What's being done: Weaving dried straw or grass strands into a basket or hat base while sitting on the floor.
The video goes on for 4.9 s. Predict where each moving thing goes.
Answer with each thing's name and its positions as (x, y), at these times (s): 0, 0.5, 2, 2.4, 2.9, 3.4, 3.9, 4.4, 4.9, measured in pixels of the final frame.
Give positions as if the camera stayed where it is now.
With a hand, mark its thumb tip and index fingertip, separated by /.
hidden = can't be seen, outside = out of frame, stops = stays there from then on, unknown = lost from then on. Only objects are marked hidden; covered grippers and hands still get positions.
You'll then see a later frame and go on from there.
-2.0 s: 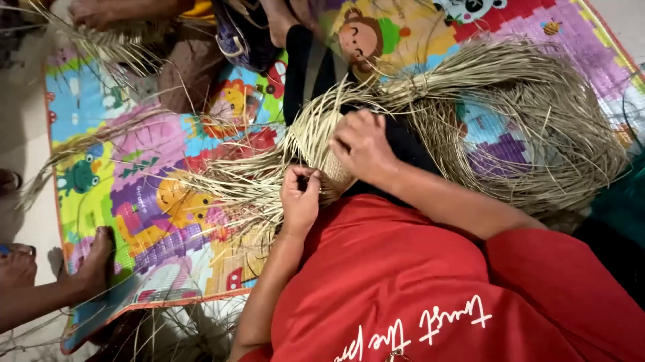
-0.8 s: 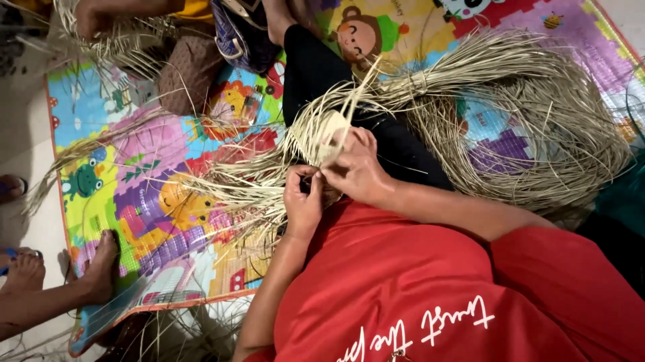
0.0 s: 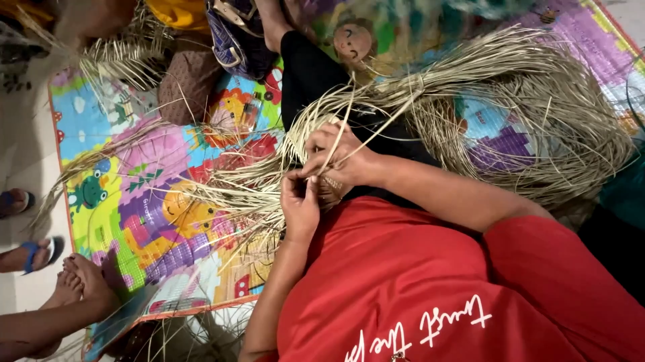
left hand: (318, 179)/(318, 175) (315, 178)/(314, 177) (311, 179)/(315, 177) (309, 176)/(309, 175) (313, 174)/(310, 173) (314, 170)/(310, 173) (315, 171)/(311, 171) (314, 164)/(312, 168) (310, 169)/(312, 166)
right hand: (304, 157)/(305, 156) (316, 176)/(322, 174) (312, 161)/(309, 161) (292, 168)/(294, 167) (300, 173)/(296, 162) (310, 161)/(315, 155) (307, 176)/(313, 163) (314, 158)/(321, 156) (313, 169)/(313, 165)

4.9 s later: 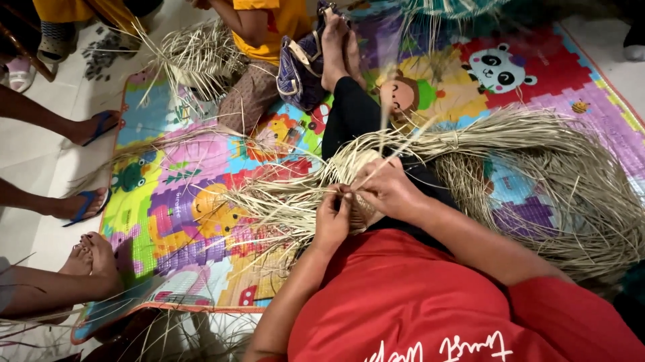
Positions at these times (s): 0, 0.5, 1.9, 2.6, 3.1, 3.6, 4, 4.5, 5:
left hand: (349, 197)/(351, 194) (348, 196)/(350, 194) (348, 194)/(344, 187) (348, 195)/(348, 192) (349, 197)/(349, 194) (351, 196)/(348, 188) (349, 196)/(348, 187) (321, 180)/(318, 180) (294, 284)/(270, 276)
right hand: (354, 195)/(355, 191) (340, 188)/(339, 185) (352, 181)/(360, 179) (346, 190)/(356, 187) (346, 195)/(354, 190) (347, 189)/(358, 186) (346, 189)/(360, 186) (344, 188)/(356, 182) (350, 186)/(357, 182)

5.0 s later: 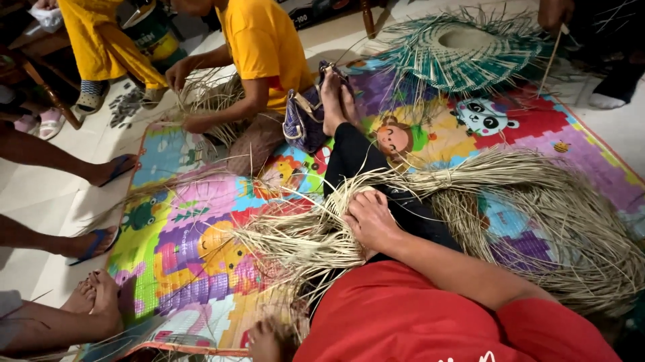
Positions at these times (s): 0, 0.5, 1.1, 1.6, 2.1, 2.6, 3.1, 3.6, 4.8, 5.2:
left hand: (290, 322)/(266, 314) (295, 315)/(280, 299) stops

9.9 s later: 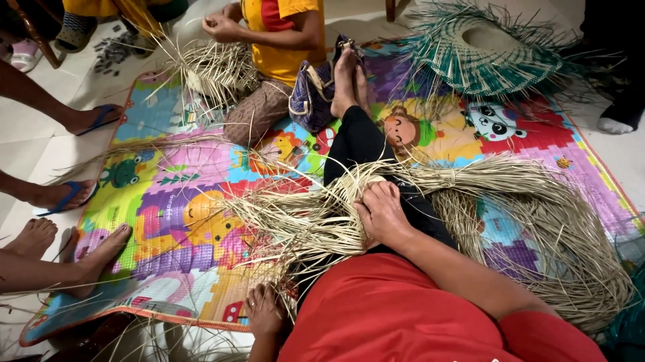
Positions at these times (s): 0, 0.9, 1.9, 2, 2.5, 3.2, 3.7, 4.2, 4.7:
left hand: (281, 303)/(266, 284) (278, 302)/(265, 285) (282, 302)/(267, 282) (272, 295)/(265, 283) (229, 277)/(241, 261) (357, 227)/(354, 213) (354, 222)/(348, 209) (349, 218)/(346, 216) (348, 218)/(342, 216)

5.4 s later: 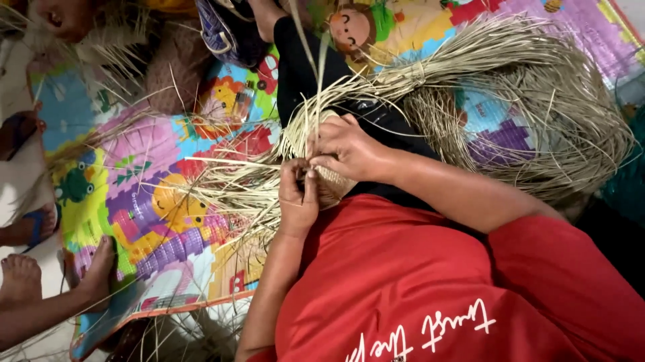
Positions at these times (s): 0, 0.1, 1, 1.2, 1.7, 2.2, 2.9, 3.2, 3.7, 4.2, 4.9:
left hand: (311, 171)/(309, 165) (313, 171)/(311, 166) (305, 173)/(294, 172) (304, 176)/(298, 173) (301, 174)/(293, 180) (299, 170)/(295, 173) (300, 162)/(298, 162) (298, 163)/(297, 162) (295, 167)/(290, 169) (300, 162)/(297, 162) (293, 160)/(292, 159)
right hand: (309, 165)/(318, 162) (311, 166)/(317, 163) (280, 169)/(281, 167) (284, 170)/(282, 168) (300, 178)/(299, 171) (300, 147)/(308, 144) (303, 154)/(310, 149) (308, 155)/(307, 156) (278, 158)/(280, 157) (293, 162)/(297, 152) (299, 135)/(306, 134)

